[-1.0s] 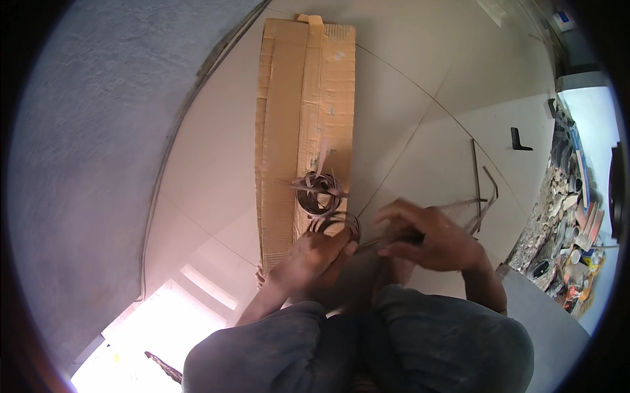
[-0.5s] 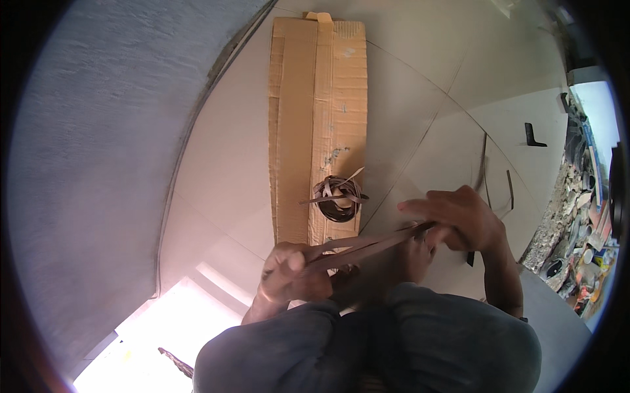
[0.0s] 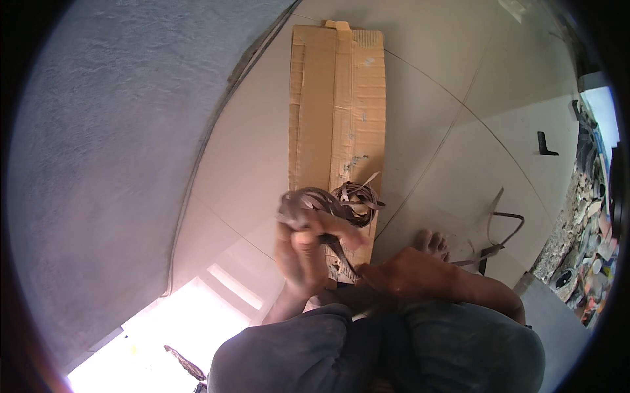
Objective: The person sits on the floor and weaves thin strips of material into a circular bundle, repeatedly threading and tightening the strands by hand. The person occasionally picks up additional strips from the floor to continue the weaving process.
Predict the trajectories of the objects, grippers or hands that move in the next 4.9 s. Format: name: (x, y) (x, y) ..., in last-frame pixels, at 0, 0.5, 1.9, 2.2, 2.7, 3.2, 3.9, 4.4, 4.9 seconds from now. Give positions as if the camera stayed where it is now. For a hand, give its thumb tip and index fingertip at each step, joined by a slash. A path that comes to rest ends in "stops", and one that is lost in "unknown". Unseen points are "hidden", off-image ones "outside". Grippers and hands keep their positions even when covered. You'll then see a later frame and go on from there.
bundle of thin brown strips: (317, 208) (354, 240) (379, 268) (333, 264) (309, 210) (358, 232) (371, 278) (379, 270) (376, 261)
left hand: (297, 235)/(315, 227) (371, 259)/(364, 245) (359, 255)/(357, 282) (284, 255)/(302, 278) (287, 230)/(311, 233) (372, 249)/(367, 236) (345, 274)/(361, 290) (355, 262)/(366, 277) (351, 256)/(369, 261)
right hand: (374, 283)/(360, 268) (396, 280)/(395, 262) (401, 248)/(370, 226) (418, 220)/(406, 199) (374, 281)/(375, 269) (376, 290)/(379, 274) (405, 195)/(415, 175) (406, 157)/(382, 183) (404, 170)/(391, 202)

